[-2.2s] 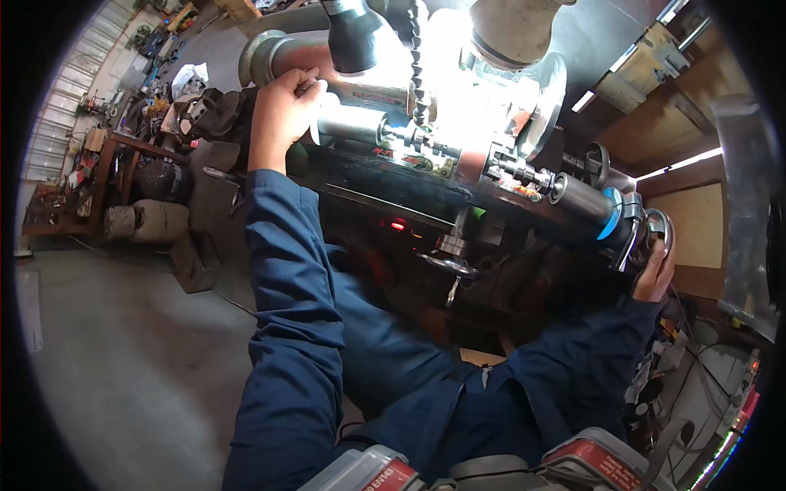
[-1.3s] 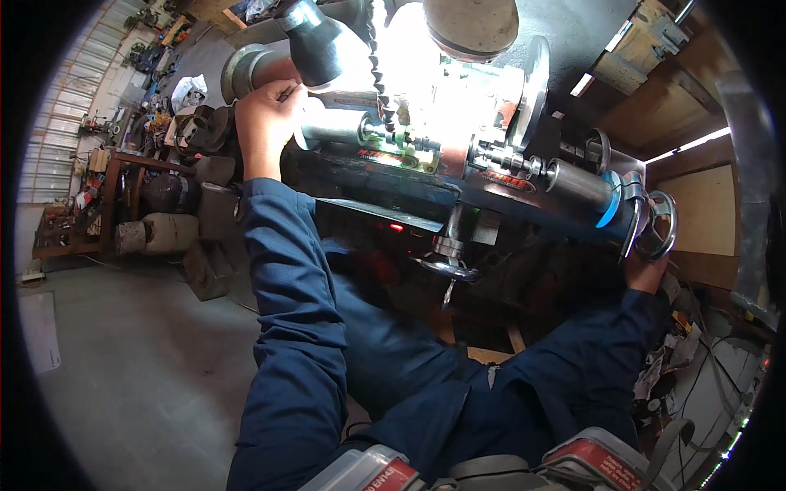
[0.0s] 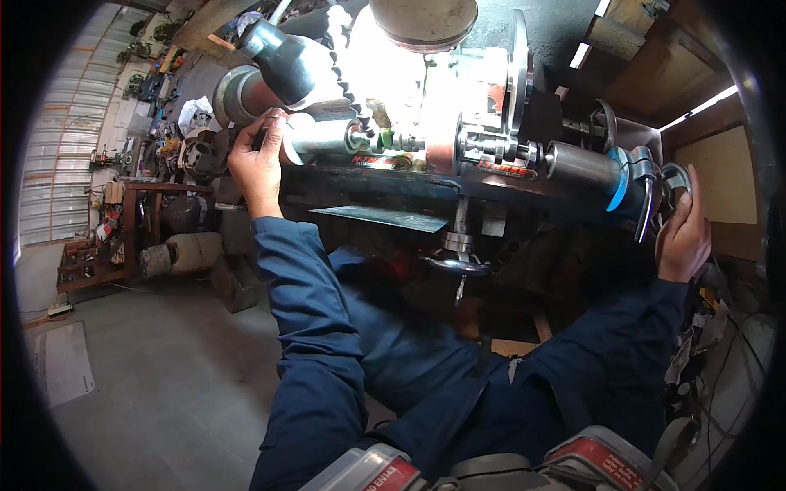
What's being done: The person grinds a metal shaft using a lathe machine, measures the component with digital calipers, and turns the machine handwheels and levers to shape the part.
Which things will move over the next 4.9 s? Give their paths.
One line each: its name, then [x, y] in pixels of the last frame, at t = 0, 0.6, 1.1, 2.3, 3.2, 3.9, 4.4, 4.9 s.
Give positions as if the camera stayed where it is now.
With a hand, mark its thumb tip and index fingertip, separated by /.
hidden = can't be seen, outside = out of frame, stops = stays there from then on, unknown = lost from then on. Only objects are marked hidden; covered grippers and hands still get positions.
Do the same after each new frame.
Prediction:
steel camshaft: [479, 145] [495, 143] [514, 144] [494, 148] [488, 144] [479, 151] stops
right hand: [690, 193]/[693, 168] [672, 163]/[665, 161] [656, 155]/[663, 174] [684, 205]/[694, 191] [650, 205]/[651, 189] [652, 170]/[662, 149] [659, 225]/[673, 209] [688, 191]/[693, 172]

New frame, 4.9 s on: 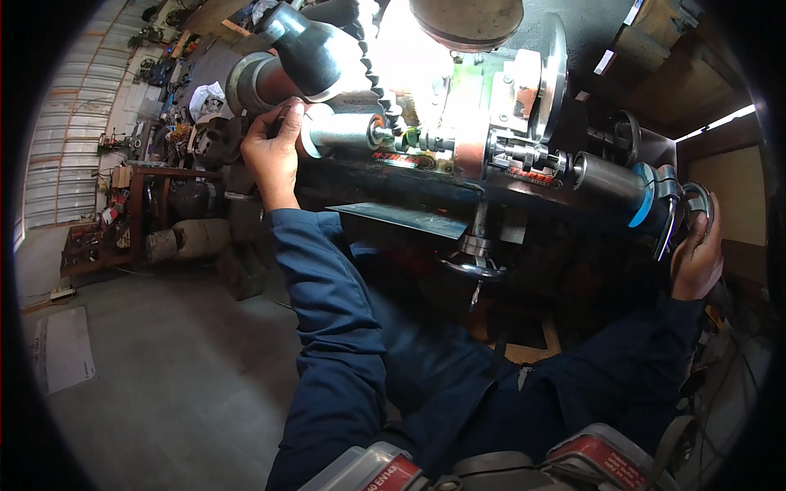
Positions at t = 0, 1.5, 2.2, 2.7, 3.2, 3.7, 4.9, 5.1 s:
steel camshaft: [505, 150] [567, 147] [536, 153] [513, 150] [508, 152] [499, 156] stops
right hand: [707, 212]/[713, 193] [703, 172]/[697, 173] [710, 226]/[718, 206] [683, 248]/[687, 228] [669, 188]/[681, 171] [682, 189]/[700, 187] [706, 215]/[712, 194] [709, 199]/[709, 178]

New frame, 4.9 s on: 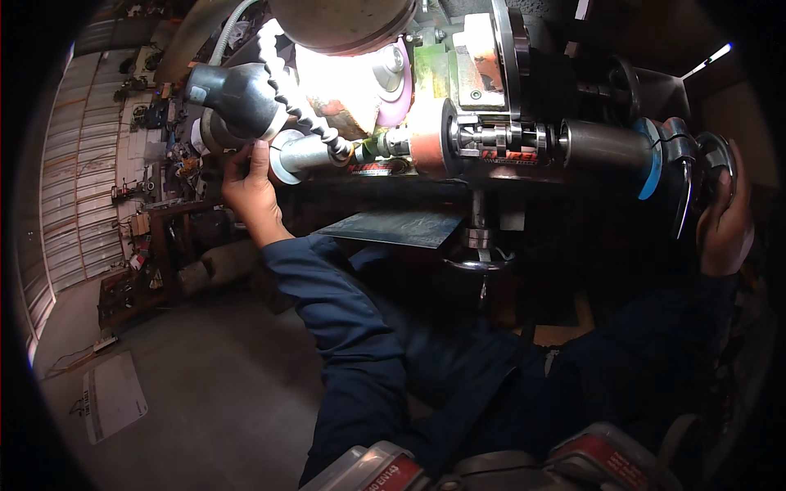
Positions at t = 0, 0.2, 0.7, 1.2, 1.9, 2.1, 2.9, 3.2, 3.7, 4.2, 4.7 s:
steel camshaft: [476, 134] [484, 134] [527, 124] [565, 106] [549, 114] [535, 121] [491, 136] [486, 136] [484, 136] stops
right hand: [730, 171]/[733, 142] [731, 149]/[726, 123] [699, 124]/[697, 133] [699, 119]/[699, 132] [734, 166]/[732, 138] [732, 191]/[739, 164] [733, 194]/[737, 164] [724, 206]/[738, 185] [706, 205]/[736, 202] [728, 186]/[740, 162] [729, 169]/[731, 140]

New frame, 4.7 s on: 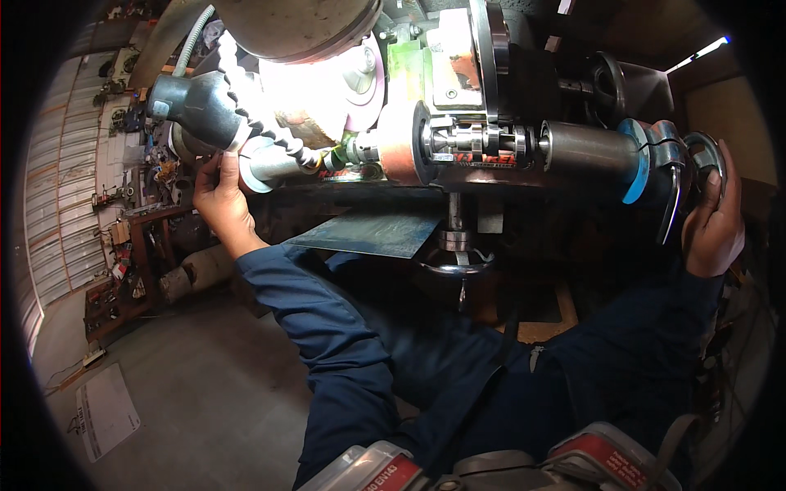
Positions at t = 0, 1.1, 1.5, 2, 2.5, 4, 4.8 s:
chrome spoked handwheel: [701, 178] [695, 172] [701, 172] [704, 178] [706, 175] [712, 160] [715, 162]
steel camshaft: [456, 139] [467, 128] [477, 129] [474, 128] [482, 118] [543, 87] [557, 87]
right hand: [719, 171]/[721, 142] [673, 106]/[675, 124] [712, 136]/[706, 120] [723, 189]/[730, 160] [705, 211]/[718, 192] [674, 164]/[678, 144] [717, 182]/[703, 175]

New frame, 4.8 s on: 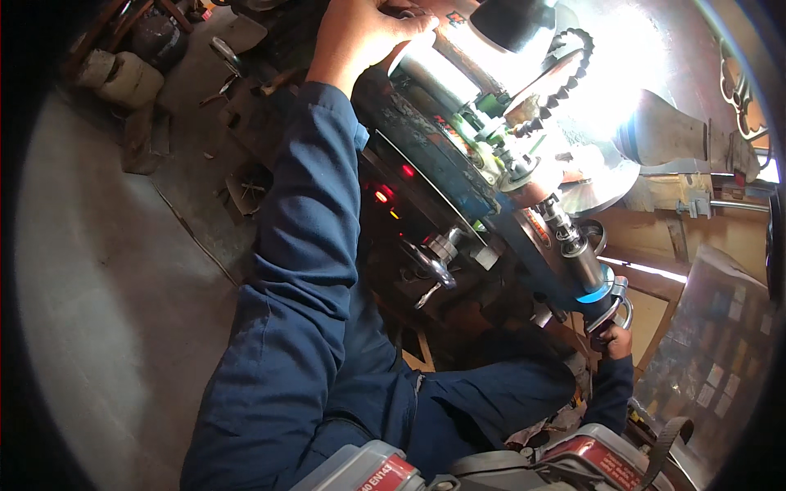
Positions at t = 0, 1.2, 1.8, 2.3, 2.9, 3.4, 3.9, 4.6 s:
steel camshaft: [551, 212] [552, 213] [548, 211] [521, 203] [514, 195] [499, 189] [484, 182] [485, 185]
left hand: [431, 18]/[408, 16] [434, 18]/[407, 15] [433, 17]/[410, 16] [422, 21]/[401, 12] [415, 18]/[403, 13] [412, 17]/[398, 9] [403, 16]/[389, 11] [388, 11]/[376, 5]
right hand: [608, 329]/[600, 322] [590, 319]/[596, 307] [584, 304]/[594, 293] [597, 326]/[596, 306] [622, 326]/[629, 317] [589, 340]/[599, 338] [584, 336]/[594, 335] [589, 338]/[594, 343]

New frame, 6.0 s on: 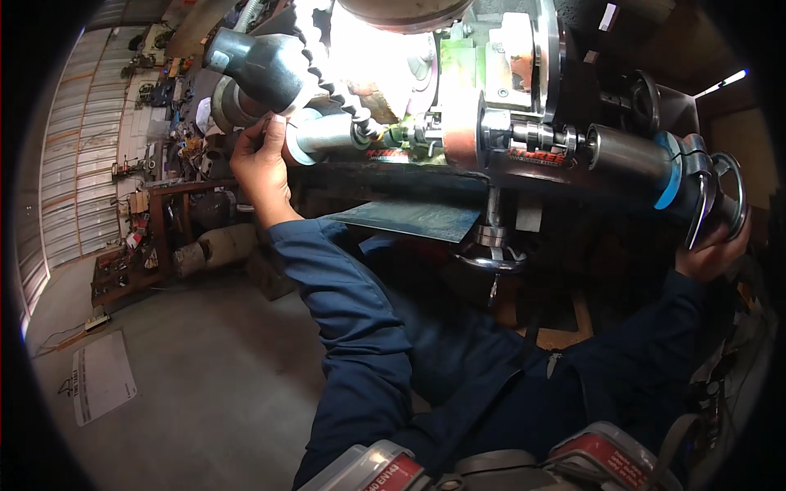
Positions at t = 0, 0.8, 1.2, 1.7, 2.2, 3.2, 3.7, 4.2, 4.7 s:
chrome spoked handwheel: [725, 198] [724, 195] [730, 201] [740, 198] [745, 192] [735, 190] [741, 192] [740, 193] [734, 195]
steel camshaft: [505, 130] [519, 132] [559, 125] [628, 117] [645, 110] [623, 110] [622, 108] [615, 107] [580, 122]
left hand: [278, 117]/[273, 118] [279, 116]/[273, 120] [283, 114]/[277, 116] [283, 109]/[279, 114] [275, 112]/[271, 121] [275, 115]/[273, 122] [279, 111]/[279, 120] [280, 109]/[279, 119] [285, 108]/[284, 102]
right hand: [723, 218]/[746, 210] [733, 158]/[729, 140] [714, 147]/[711, 156] [716, 142]/[723, 163] [719, 141]/[725, 161] [748, 178]/[749, 155] [745, 218]/[750, 198] [722, 187]/[730, 169] [682, 145]/[695, 119]

